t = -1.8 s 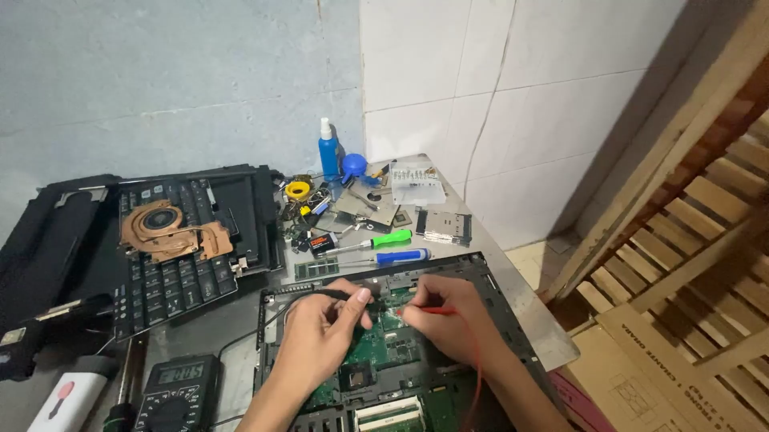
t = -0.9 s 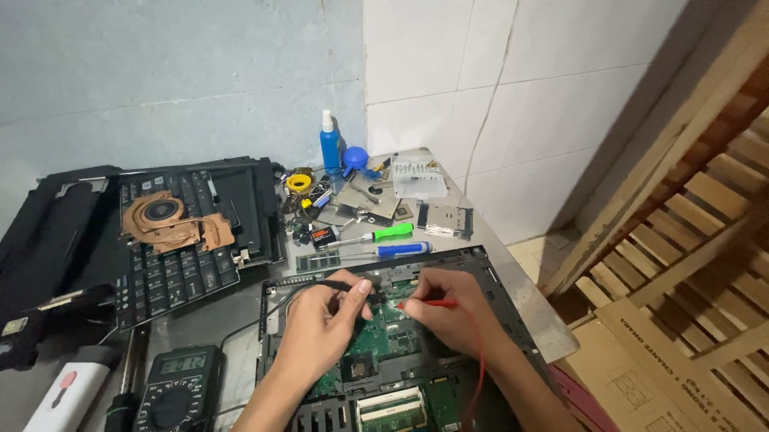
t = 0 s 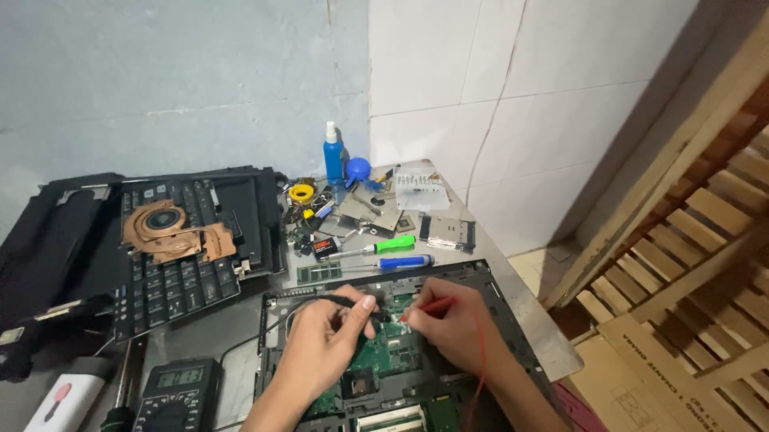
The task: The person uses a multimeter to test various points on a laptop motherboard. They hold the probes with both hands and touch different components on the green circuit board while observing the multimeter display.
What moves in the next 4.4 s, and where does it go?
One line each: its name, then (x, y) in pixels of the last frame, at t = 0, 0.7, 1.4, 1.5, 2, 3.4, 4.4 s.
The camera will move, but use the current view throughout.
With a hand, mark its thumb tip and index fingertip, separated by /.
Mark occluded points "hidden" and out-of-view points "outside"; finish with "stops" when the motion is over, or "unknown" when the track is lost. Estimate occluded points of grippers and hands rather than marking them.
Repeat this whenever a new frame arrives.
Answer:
red multimeter probe: (431, 307) (427, 297) (428, 298) (427, 296) (432, 291) (441, 290) (438, 309)
right hand: (416, 318)/(422, 322) (407, 301)/(412, 316) (408, 304)/(407, 316) (409, 302)/(408, 315) (411, 296)/(412, 314) (422, 289)/(417, 304) (420, 313)/(415, 316)

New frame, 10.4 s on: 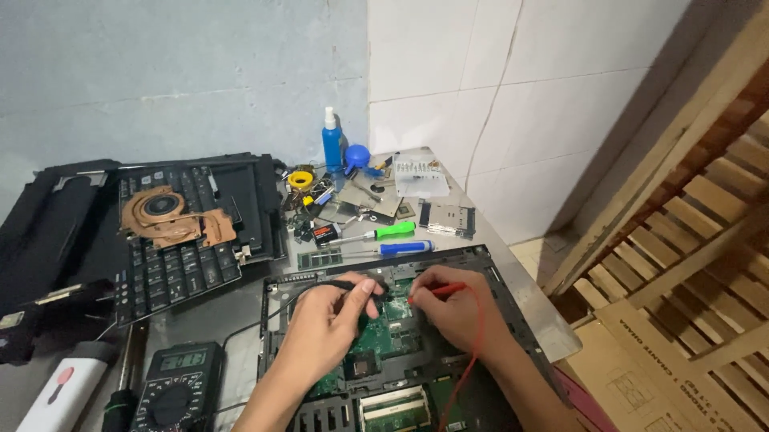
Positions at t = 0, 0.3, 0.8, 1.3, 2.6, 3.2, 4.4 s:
left hand: (368, 286)/(380, 304) (368, 284)/(381, 306) (371, 290)/(381, 311) (374, 289)/(383, 318) (365, 283)/(379, 300) (375, 303)/(381, 306) (367, 283)/(378, 304)

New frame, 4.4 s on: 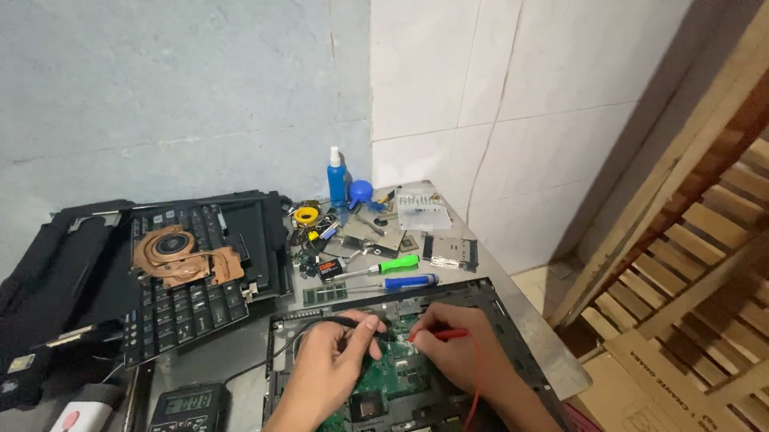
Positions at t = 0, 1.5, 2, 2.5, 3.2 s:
left hand: (370, 321)/(382, 343) (370, 326)/(382, 345) (368, 322)/(379, 338) (368, 324)/(379, 340) (369, 325)/(376, 358)

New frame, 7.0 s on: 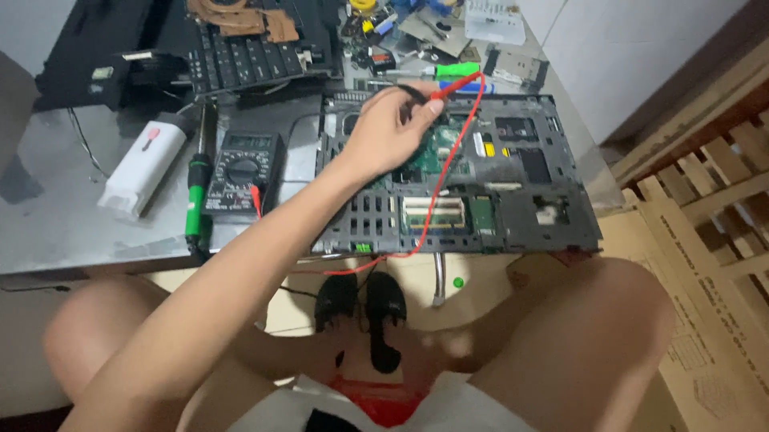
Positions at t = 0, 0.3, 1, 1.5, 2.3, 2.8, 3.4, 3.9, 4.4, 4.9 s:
red multimeter probe: (454, 86) (441, 92) (505, 62) (485, 117) (482, 117) (478, 117) (478, 118) (480, 116) stops
black multimeter probe: (415, 95) (413, 100) (399, 86) (405, 101) (400, 96) stops
left hand: (435, 107)/(437, 94) (433, 108)/(432, 108) (410, 86)/(415, 106) (420, 111)/(412, 135) (419, 97)/(411, 117) (420, 102)/(412, 119) (414, 102)/(411, 121) (418, 104)/(413, 116) (419, 105)/(414, 123) (419, 107)/(416, 122)

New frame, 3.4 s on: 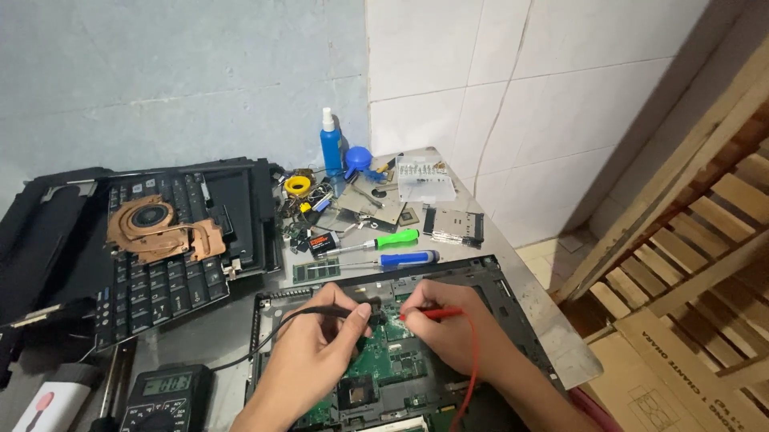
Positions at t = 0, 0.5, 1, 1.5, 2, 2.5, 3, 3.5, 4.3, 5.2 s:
left hand: (362, 312)/(362, 332) (366, 314)/(363, 324) (368, 315)/(366, 334) (368, 317)/(367, 333) (367, 320)/(366, 342) (373, 328)/(373, 338) (373, 323)/(368, 333) (369, 321)/(368, 335) stops

